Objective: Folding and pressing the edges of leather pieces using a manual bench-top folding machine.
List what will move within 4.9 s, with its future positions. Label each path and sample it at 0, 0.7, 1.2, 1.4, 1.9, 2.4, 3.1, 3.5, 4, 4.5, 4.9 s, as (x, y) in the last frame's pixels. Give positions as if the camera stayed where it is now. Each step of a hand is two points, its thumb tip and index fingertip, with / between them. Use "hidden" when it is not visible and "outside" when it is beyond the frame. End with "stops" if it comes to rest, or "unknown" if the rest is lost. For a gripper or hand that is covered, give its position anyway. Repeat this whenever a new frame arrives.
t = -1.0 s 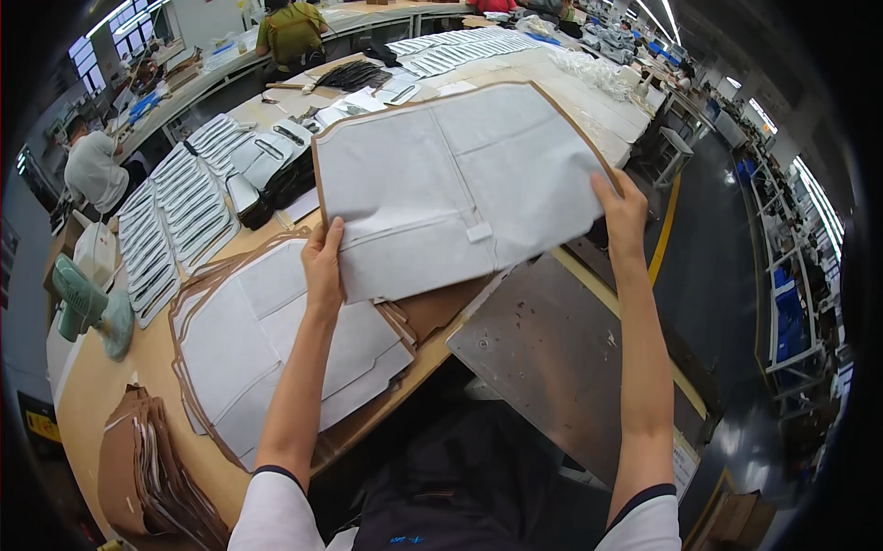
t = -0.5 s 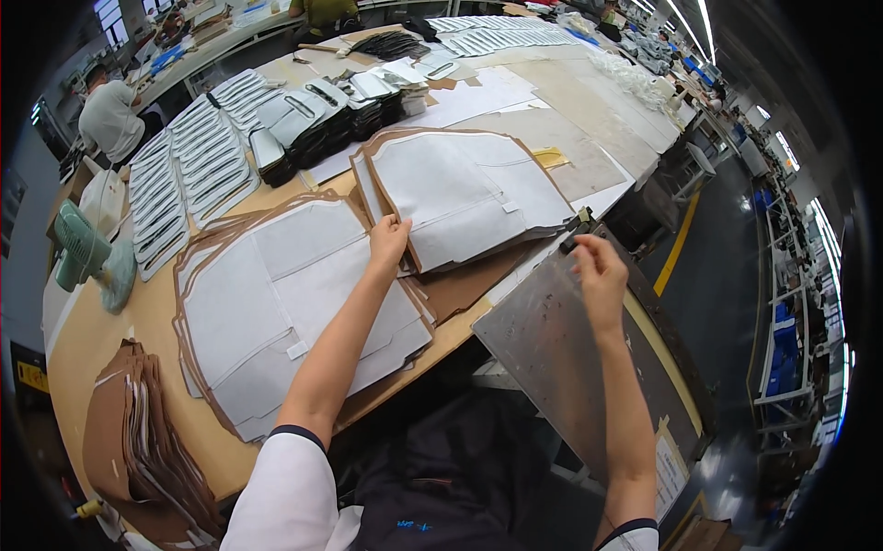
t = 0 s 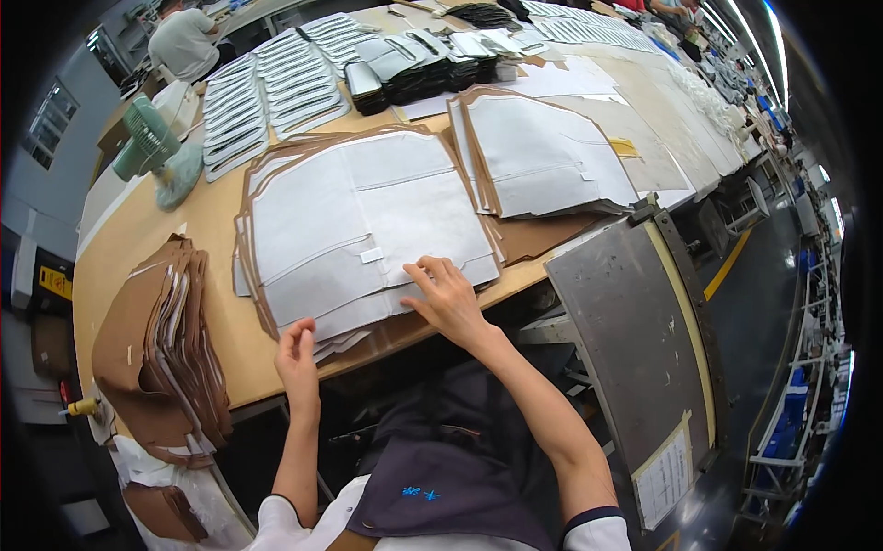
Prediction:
white-lined leather panel with brown edges: (362, 227) (391, 167) (629, 351) (635, 381) (614, 382) (610, 378) stops
left hand: (309, 329)/(313, 319) (358, 227)/(368, 204) (571, 259)/(586, 264) (588, 326)/(597, 291) (665, 343)/(684, 321) (659, 342)/(675, 319) (671, 321)/(685, 309) (670, 317)/(683, 308) stops
right hand: (411, 297)/(411, 267) (465, 147)/(457, 121) (722, 398)/(725, 383) (691, 438)/(695, 421) (666, 348)/(684, 333) (660, 346)/(679, 330) (668, 330)/(685, 319) (677, 365)/(695, 363) (679, 371)/(699, 367) stops

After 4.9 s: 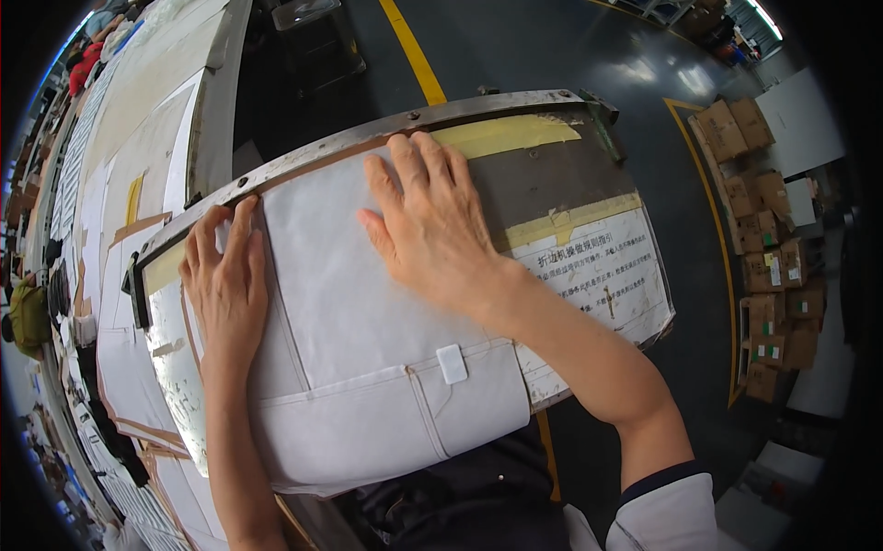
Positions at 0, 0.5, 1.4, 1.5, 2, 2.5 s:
left hand: (253, 241)/(250, 205) (259, 242)/(250, 207) (282, 239)/(262, 201) (280, 233)/(262, 199) (273, 237)/(253, 209) (259, 245)/(244, 218)
right hand: (364, 217)/(374, 159) (350, 229)/(367, 169) (356, 215)/(367, 158) (357, 213)/(368, 156) (365, 205)/(369, 154) (364, 214)/(370, 158)

